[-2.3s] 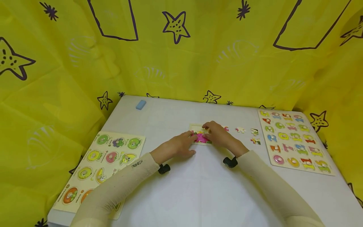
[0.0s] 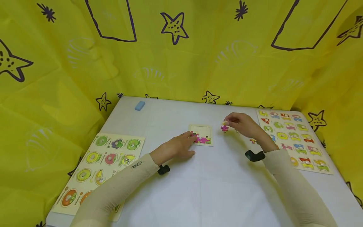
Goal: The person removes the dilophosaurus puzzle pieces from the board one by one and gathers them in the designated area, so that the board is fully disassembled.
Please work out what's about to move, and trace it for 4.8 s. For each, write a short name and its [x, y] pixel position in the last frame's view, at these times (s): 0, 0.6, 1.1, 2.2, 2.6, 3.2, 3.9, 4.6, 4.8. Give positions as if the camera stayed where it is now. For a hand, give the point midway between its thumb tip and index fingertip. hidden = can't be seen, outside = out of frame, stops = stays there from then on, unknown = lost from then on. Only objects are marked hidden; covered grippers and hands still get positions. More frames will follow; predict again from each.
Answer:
pink and yellow jigsaw piece: [225, 127] [242, 140] stops
right hand: [228, 124] [245, 136] [244, 138] [222, 133] [202, 133] [199, 134] stops

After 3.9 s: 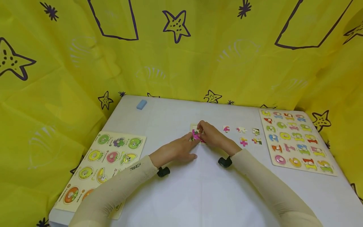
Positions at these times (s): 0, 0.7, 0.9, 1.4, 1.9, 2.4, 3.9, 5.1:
pink and dark green jigsaw piece: [195, 134] [196, 134] [196, 134] [196, 133] [196, 130] [203, 125] [228, 139] hidden
right hand: [201, 133] [201, 135] [201, 134] [201, 133] [200, 131] [207, 127] [233, 137] [211, 139]

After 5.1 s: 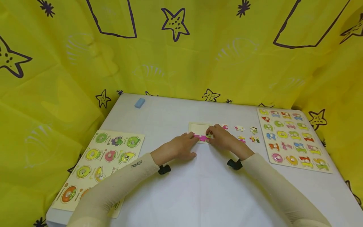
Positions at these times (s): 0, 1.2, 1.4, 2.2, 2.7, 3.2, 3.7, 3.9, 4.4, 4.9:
green and pink corner jigsaw piece: [209, 138] [209, 137] [209, 137] [223, 139] [255, 148] stops
right hand: [209, 138] [209, 137] [210, 137] [226, 136] [259, 145] [261, 148] [260, 149] [259, 148] [233, 139] [204, 138]

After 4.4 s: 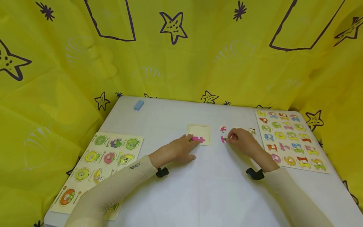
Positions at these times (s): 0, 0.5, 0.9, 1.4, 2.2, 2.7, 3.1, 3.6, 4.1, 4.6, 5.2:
mostly pink jigsaw piece: [201, 140] [201, 140] [200, 139] [200, 139] [200, 138] [201, 137] [219, 137] [238, 148] stops
right hand: [231, 140] [202, 139] [204, 140] [204, 139] [203, 139] [208, 137] [226, 137] [244, 147] [244, 150] [244, 150] [209, 140]

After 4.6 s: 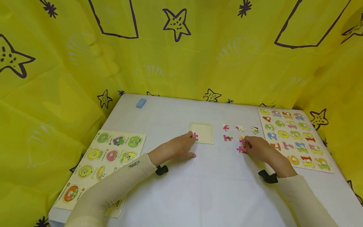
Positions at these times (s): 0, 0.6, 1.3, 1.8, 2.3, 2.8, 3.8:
pink corner jigsaw piece with green edge: [195, 136] [195, 136] [196, 137] [196, 136] [196, 135] [198, 135] [230, 148]
right hand: [247, 149] [211, 139] [199, 136] [199, 136] [198, 136] [201, 135] [233, 147]

